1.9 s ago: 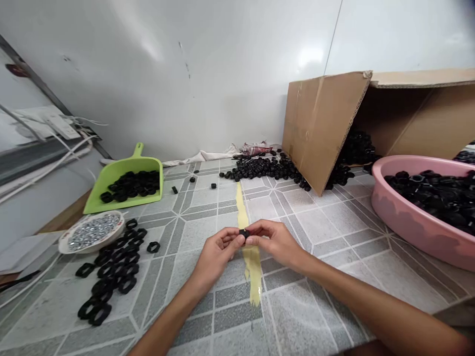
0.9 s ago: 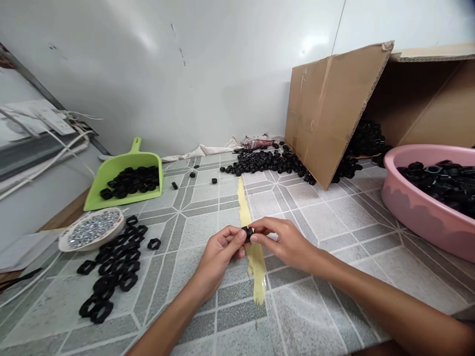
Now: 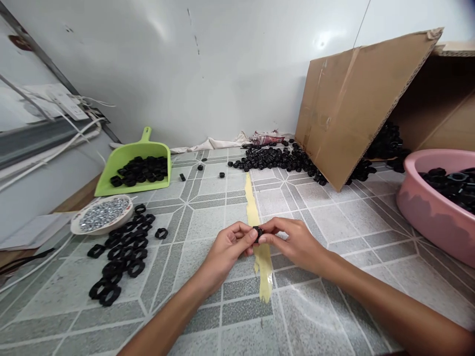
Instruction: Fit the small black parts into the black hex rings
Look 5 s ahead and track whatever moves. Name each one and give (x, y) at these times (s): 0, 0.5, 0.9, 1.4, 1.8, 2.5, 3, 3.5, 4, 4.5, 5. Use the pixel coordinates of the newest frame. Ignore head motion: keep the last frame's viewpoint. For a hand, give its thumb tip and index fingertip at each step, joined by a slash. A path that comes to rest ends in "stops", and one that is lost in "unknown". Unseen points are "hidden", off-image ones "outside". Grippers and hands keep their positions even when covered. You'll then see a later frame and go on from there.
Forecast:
black hex ring with insert: (258, 233) (259, 233) (256, 232) (259, 234) (263, 242) outside hidden hidden hidden hidden hidden
black hex ring: (161, 233) (161, 233) (161, 233) (161, 233) (161, 233) (192, 225) (215, 219) (216, 220) (215, 223) (257, 233) (257, 229)
small black part: hidden hidden hidden hidden hidden hidden hidden hidden (284, 210) (267, 228) (260, 227)
left hand: (259, 232)/(257, 240) (259, 231)/(257, 237) (258, 229)/(257, 237) (259, 231)/(257, 242) (264, 248)/(264, 241) (173, 225)/(170, 227) (225, 218)/(225, 216) (217, 214)/(223, 217) (224, 222)/(221, 222) (258, 235)/(257, 228) (260, 232)/(256, 230)
right hand: (261, 237)/(260, 239) (263, 225)/(263, 238) (263, 222)/(265, 238) (260, 226)/(262, 245) (259, 225)/(266, 249) outside (309, 201)/(303, 200) (301, 187)/(300, 186) (282, 214)/(282, 207) (261, 235)/(261, 228) (262, 231)/(254, 224)

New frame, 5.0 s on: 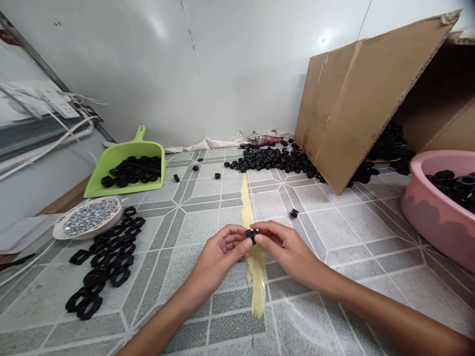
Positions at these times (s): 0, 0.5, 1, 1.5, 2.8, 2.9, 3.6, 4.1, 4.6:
black hex ring: (251, 235) (250, 239) (250, 240) (249, 243) (252, 241) (254, 244) (259, 247) (257, 250) (257, 256)
small black part: (254, 233) (252, 238) (252, 239) (252, 243) (254, 239) (256, 243) (260, 246) (259, 249) (260, 255)
left hand: (253, 239)/(250, 236) (250, 236)/(251, 237) (248, 238)/(253, 239) (249, 237)/(253, 244) (253, 238)/(257, 237) (255, 241)/(262, 243) (260, 248)/(261, 240) (263, 253)/(263, 246) (262, 252)/(272, 253)
right hand: (256, 238)/(248, 230) (258, 244)/(253, 236) (261, 244)/(251, 237) (264, 247)/(252, 244) (259, 243)/(257, 243) (257, 246)/(261, 251) (261, 234)/(267, 257) (262, 236)/(269, 261) (261, 248)/(274, 261)

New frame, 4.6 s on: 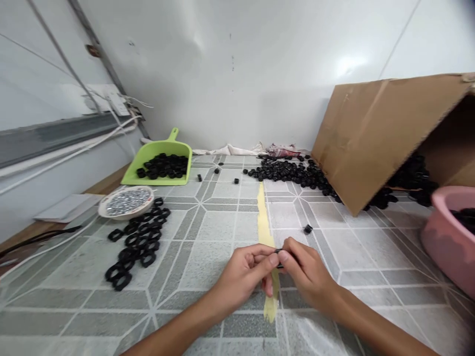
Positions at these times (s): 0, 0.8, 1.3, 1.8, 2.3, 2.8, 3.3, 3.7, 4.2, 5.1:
small black part: (307, 229) (307, 229) (307, 229) (307, 229) (294, 221) (286, 227) (289, 238) (283, 236) (281, 233) (283, 236)
black hex ring: (121, 281) (121, 281) (177, 264) (229, 249) (276, 236) (295, 266) (282, 243) (281, 238) (282, 234) (285, 237)
left hand: (284, 255)/(291, 259) (279, 266)/(280, 254) (128, 274)/(108, 264) (196, 244)/(193, 225) (285, 244)/(280, 233) (291, 251)/(287, 237) (291, 252)/(289, 242) (285, 244)/(282, 238) (287, 241)/(286, 233) (286, 233)/(287, 243)
right hand: (282, 252)/(292, 268) (277, 243)/(277, 262) unknown

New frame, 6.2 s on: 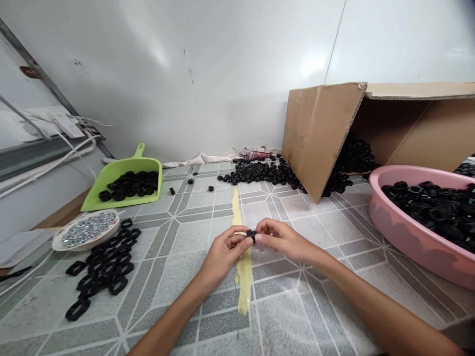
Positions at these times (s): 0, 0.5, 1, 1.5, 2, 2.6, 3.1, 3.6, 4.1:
black hex ring: (77, 310) (77, 310) (77, 310) (77, 310) (77, 310) (160, 267) (217, 238) (237, 227) (249, 230)
small black part: hidden hidden hidden hidden hidden hidden hidden (274, 189) (254, 228)
left hand: (255, 241)/(252, 233) (255, 241)/(252, 232) (254, 242)/(255, 234) (257, 247)/(259, 238) (250, 264)/(246, 232) unknown
right hand: (254, 233)/(257, 243) (256, 232)/(260, 243) (254, 237)/(258, 245) (255, 233)/(258, 252) (250, 243)/(251, 243) unknown

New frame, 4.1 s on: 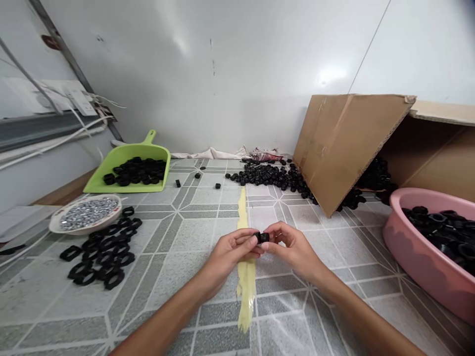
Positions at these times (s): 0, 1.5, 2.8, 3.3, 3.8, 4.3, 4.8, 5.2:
black hex ring: (260, 238) (260, 244) (269, 257) (361, 261) outside hidden hidden hidden
small black part: (265, 236) (261, 244) (271, 257) (360, 259) outside hidden hidden hidden
black hex ring: (114, 279) (114, 279) (114, 279) (114, 279) (114, 279) (106, 280) (226, 234) (256, 228)
left hand: (260, 239)/(262, 234) (263, 244)/(260, 238) (276, 267)/(275, 253) (166, 268)/(147, 252) (118, 278)/(112, 262) (127, 276)/(129, 259) (231, 240)/(228, 228) (264, 235)/(263, 225)
right hand: (263, 243)/(264, 234) (265, 237)/(267, 250) (267, 239)/(272, 263) unknown

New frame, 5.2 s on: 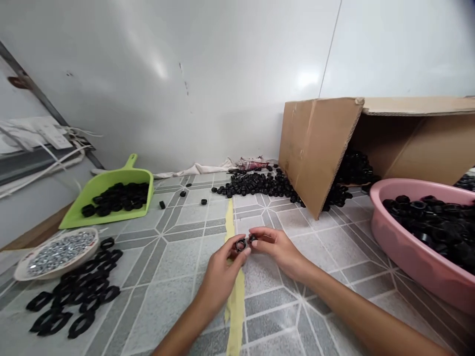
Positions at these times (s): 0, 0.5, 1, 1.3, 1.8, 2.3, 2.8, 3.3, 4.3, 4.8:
black hex ring: (240, 244) (244, 254) (247, 249) (247, 255) (248, 253) (246, 253) (246, 251) (246, 254) (246, 254) hidden
small black part: (252, 238) (247, 252) (250, 247) (248, 254) (250, 253) (248, 253) (248, 251) (248, 253) (249, 252) hidden
left hand: (249, 251)/(249, 239) (244, 259)/(246, 249) (250, 253)/(252, 247) (246, 250)/(248, 253) (251, 257)/(244, 253) (248, 251)/(248, 250) (247, 249)/(249, 249) (247, 249)/(249, 251) (250, 259)/(258, 243) (77, 326)/(69, 325)
right hand: (253, 242)/(251, 232) (246, 259)/(246, 252) (249, 254)/(252, 253) (249, 263)/(252, 260) (258, 235)/(257, 257) (249, 248)/(252, 256) (249, 250)/(249, 255) (247, 258)/(246, 254) (251, 244)/(249, 255) unknown

